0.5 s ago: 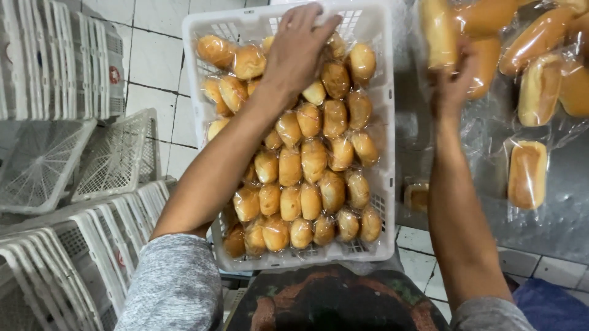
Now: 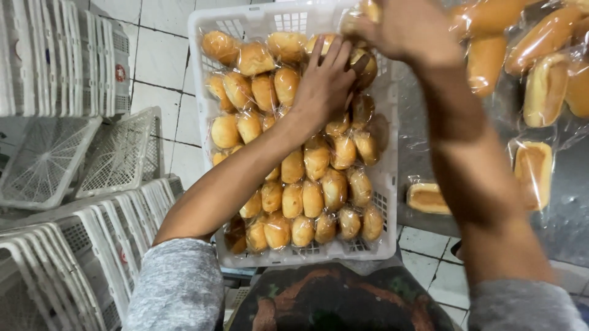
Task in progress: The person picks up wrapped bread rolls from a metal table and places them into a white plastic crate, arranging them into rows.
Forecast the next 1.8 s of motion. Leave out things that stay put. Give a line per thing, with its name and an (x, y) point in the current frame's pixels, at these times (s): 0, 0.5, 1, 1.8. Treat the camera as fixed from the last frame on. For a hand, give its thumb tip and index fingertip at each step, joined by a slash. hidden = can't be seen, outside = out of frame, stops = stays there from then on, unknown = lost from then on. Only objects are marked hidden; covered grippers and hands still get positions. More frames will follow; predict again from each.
plastic-wrapped golden bread roll: (366, 13) (352, 33) stops
left hand: (347, 83)/(364, 59) (338, 53)/(342, 31) (297, 54)/(295, 19) (329, 85)/(331, 50)
right hand: (354, 27)/(373, 13) (362, 38)/(356, 25) (356, 57)/(352, 21) (363, 75)/(367, 42)

